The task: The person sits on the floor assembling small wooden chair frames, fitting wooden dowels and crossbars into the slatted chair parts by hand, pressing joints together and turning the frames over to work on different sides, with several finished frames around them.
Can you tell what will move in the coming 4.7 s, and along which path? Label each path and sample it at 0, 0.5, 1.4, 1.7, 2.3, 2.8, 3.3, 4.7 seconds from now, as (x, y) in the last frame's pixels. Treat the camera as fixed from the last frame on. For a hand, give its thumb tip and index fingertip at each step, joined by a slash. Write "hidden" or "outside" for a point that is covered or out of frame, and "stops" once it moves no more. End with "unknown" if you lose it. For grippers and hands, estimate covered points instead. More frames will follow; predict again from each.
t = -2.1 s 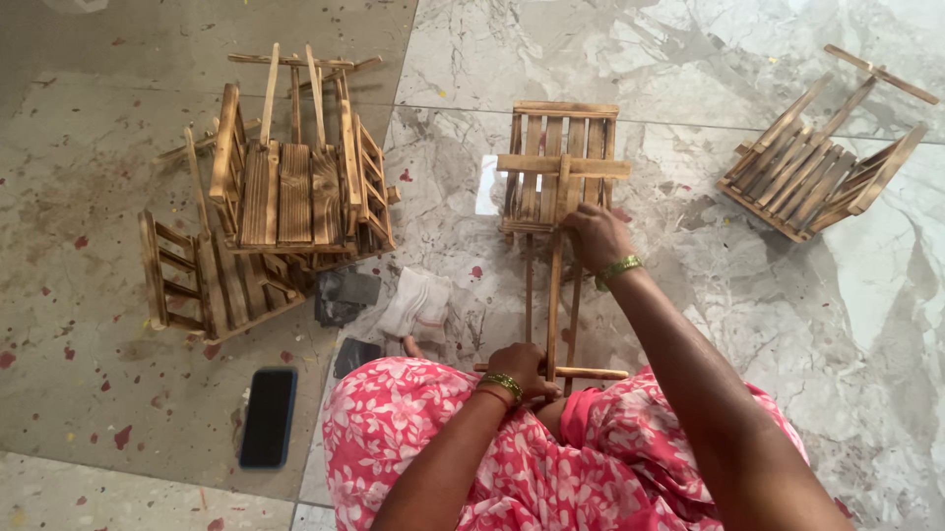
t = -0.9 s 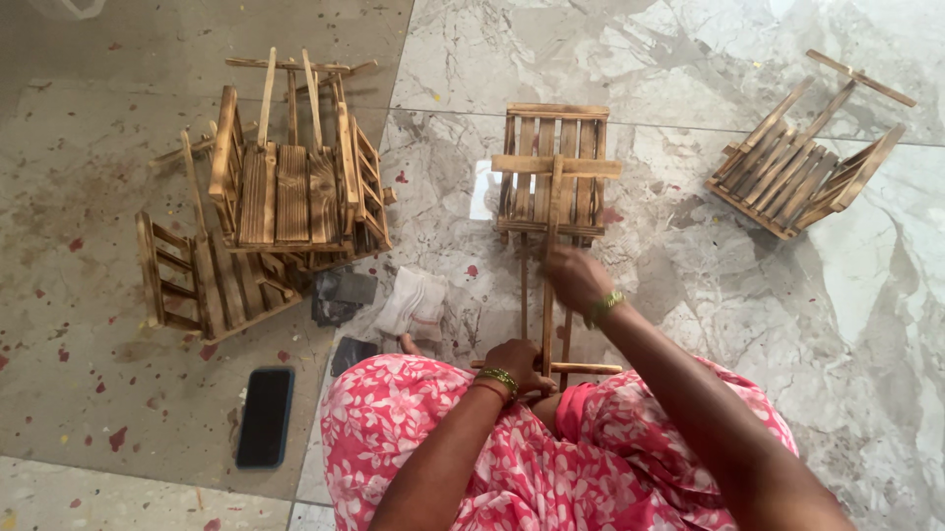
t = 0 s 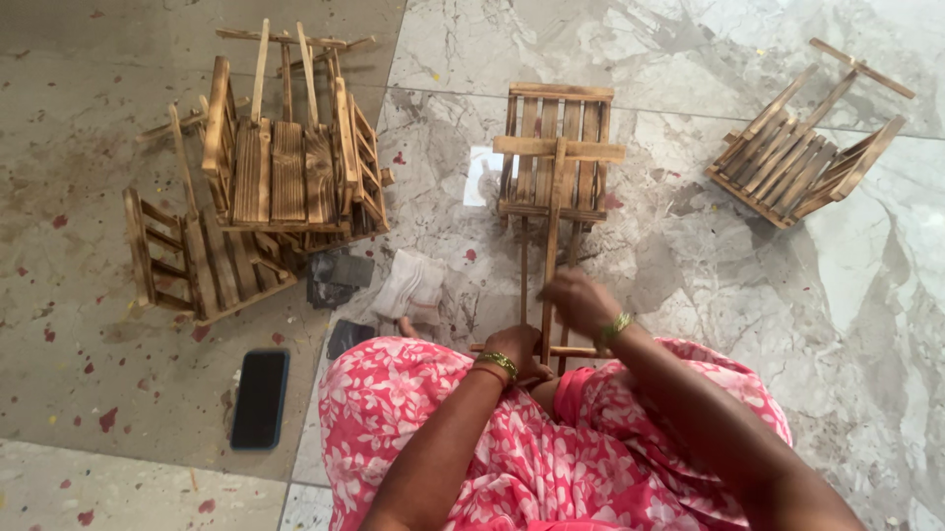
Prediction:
slatted wooden cart frame with long poles: (557, 181) (554, 178) (552, 152) (542, 143) (541, 143) (538, 137) stops
small dark sandpaper piece: hidden hidden (626, 282) (607, 278) (614, 278) (648, 269) (632, 270) (598, 280)
left hand: (549, 376)/(533, 354) (535, 371)/(535, 347) (545, 308)/(535, 277) (547, 296)/(530, 283) (553, 304)/(539, 301) (555, 298)/(537, 294) (551, 299)/(533, 296) (548, 301)/(530, 297)
right hand: (543, 290)/(534, 292) (549, 307)/(545, 303) (621, 288)/(627, 279) (605, 280)/(607, 274) (620, 275)/(611, 270) (640, 270)/(641, 266) (624, 273)/(625, 272) (599, 281)/(599, 277)

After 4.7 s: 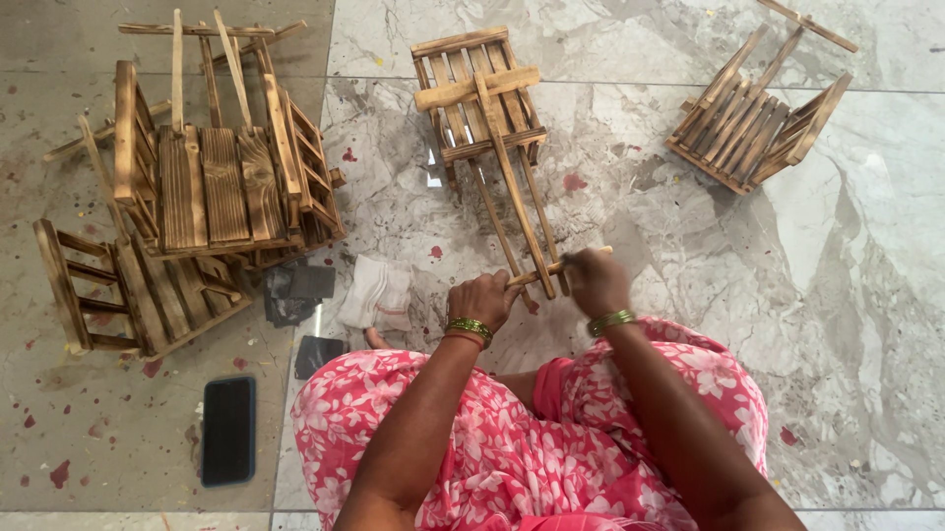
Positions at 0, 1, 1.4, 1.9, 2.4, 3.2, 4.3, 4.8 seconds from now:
small dark sandpaper piece: (569, 261) (555, 266) (555, 265) (559, 262) (590, 241) (581, 244) (567, 253) (564, 265)
right hand: (570, 262)/(569, 258) (559, 269)/(557, 262) (560, 267)/(560, 263) (564, 268)/(568, 265) (589, 248)/(591, 242) (582, 254)/(582, 250) (568, 261)/(569, 253) (564, 266)/(565, 257)

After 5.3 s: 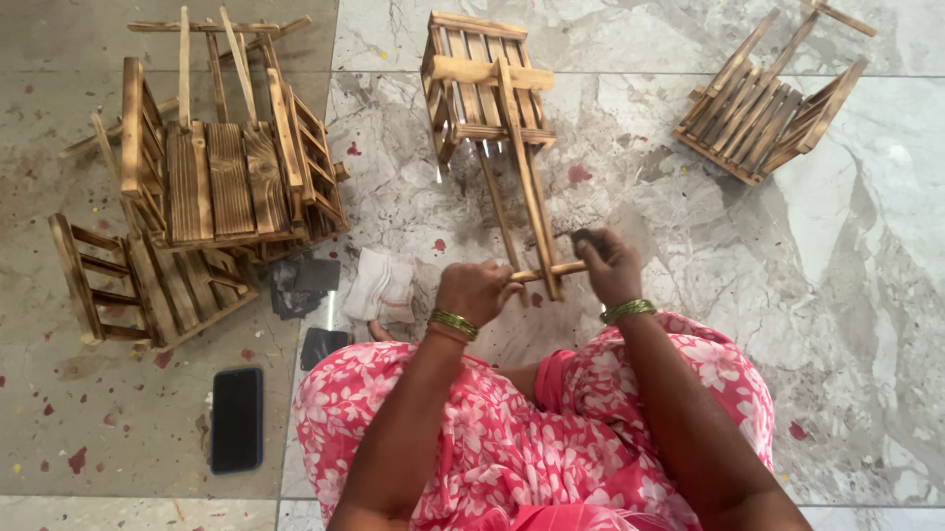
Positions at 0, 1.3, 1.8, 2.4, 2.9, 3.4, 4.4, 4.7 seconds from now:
slatted wooden cart frame with long poles: (501, 114) (517, 141) (514, 156) (513, 155) (517, 147) (550, 142) (557, 138) (557, 138)
small dark sandpaper piece: (585, 239) (536, 236) (529, 265) (524, 267) (552, 230) (570, 224) (546, 232) (542, 233)
left hand: (523, 288)/(502, 282) (540, 299)/(536, 310) (535, 324)/(518, 344) (534, 320)/(517, 339) (502, 317)/(494, 289) (492, 307)/(491, 275) (500, 303)/(500, 270) (499, 305)/(499, 272)
right hand: (578, 238)/(576, 233) (537, 238)/(535, 235) (530, 266)/(525, 270) (525, 270)/(524, 270) (551, 232)/(552, 230) (569, 226)/(573, 222) (547, 238)/(545, 226) (544, 236)/(541, 226)

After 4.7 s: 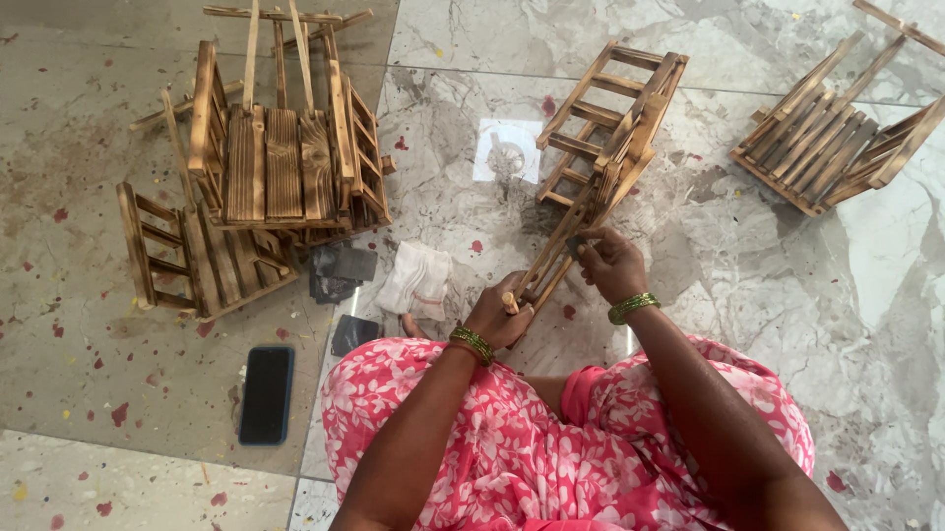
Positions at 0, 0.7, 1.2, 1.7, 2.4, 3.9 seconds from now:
small dark sandpaper piece: (577, 242) (551, 287) (553, 279) (555, 270) hidden hidden
left hand: (527, 310)/(531, 276) (543, 302)/(534, 271) stops
right hand: (579, 245)/(577, 235) (553, 297)/(545, 290) (551, 293)/(543, 285) (559, 279)/(552, 271) (547, 294)/(539, 283) (550, 294)/(542, 283)

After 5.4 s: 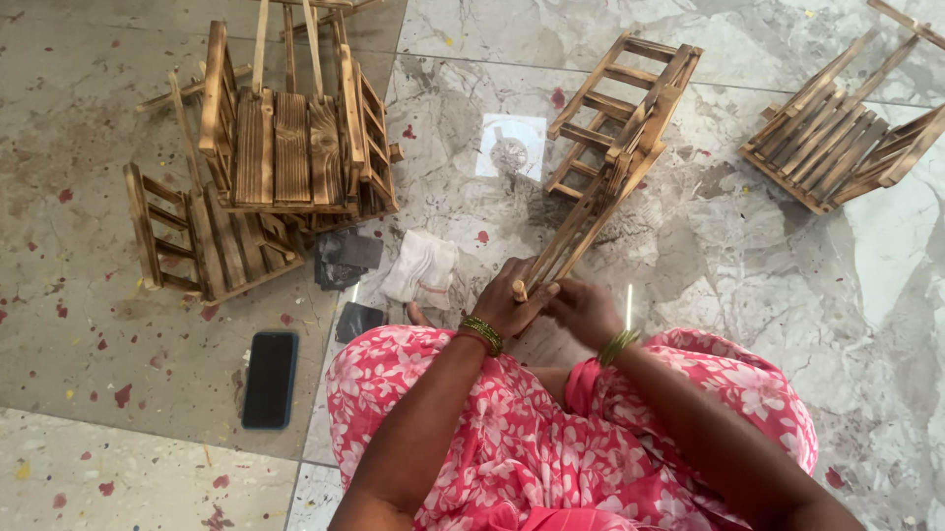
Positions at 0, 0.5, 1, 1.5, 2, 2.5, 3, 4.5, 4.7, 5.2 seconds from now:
right hand: (556, 293)/(548, 287) (546, 329)/(540, 321) (552, 311)/(544, 302) (550, 314)/(542, 308) (545, 320)/(539, 313) (545, 317)/(538, 311) (560, 299)/(553, 291) (558, 299)/(553, 289) (560, 292)/(552, 291) (580, 240)/(572, 241)

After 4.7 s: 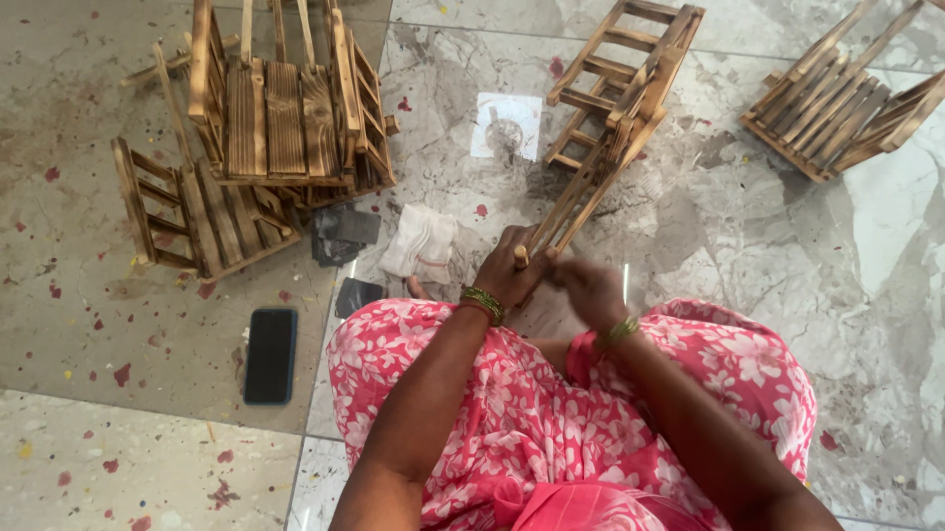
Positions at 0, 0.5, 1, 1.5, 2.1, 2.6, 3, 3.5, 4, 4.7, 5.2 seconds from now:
slatted wooden cart frame with long poles: (614, 106) (615, 105) (614, 108) (620, 113) (638, 137) stops
small dark sandpaper piece: hidden hidden (612, 222) (614, 210) (629, 204) hidden hidden hidden hidden hidden (645, 202)
left hand: (553, 250)/(539, 226) (554, 255)/(538, 229) (548, 259)/(539, 228) (535, 261)/(530, 247) (507, 270)/(516, 232) (493, 265)/(505, 229) (490, 269)/(500, 233) (489, 266)/(502, 232) (491, 262)/(502, 227) (488, 267)/(501, 231) (489, 236)/(445, 184)
right hand: (559, 268)/(551, 267) (578, 215)/(570, 216) (619, 223)/(614, 208) (611, 220)/(612, 200) (625, 205)/(633, 197) (575, 239)/(575, 234) (595, 219)/(589, 218) (571, 239)/(565, 237) (573, 235)/(570, 234) (605, 205)/(606, 206) (635, 195)/(636, 195)

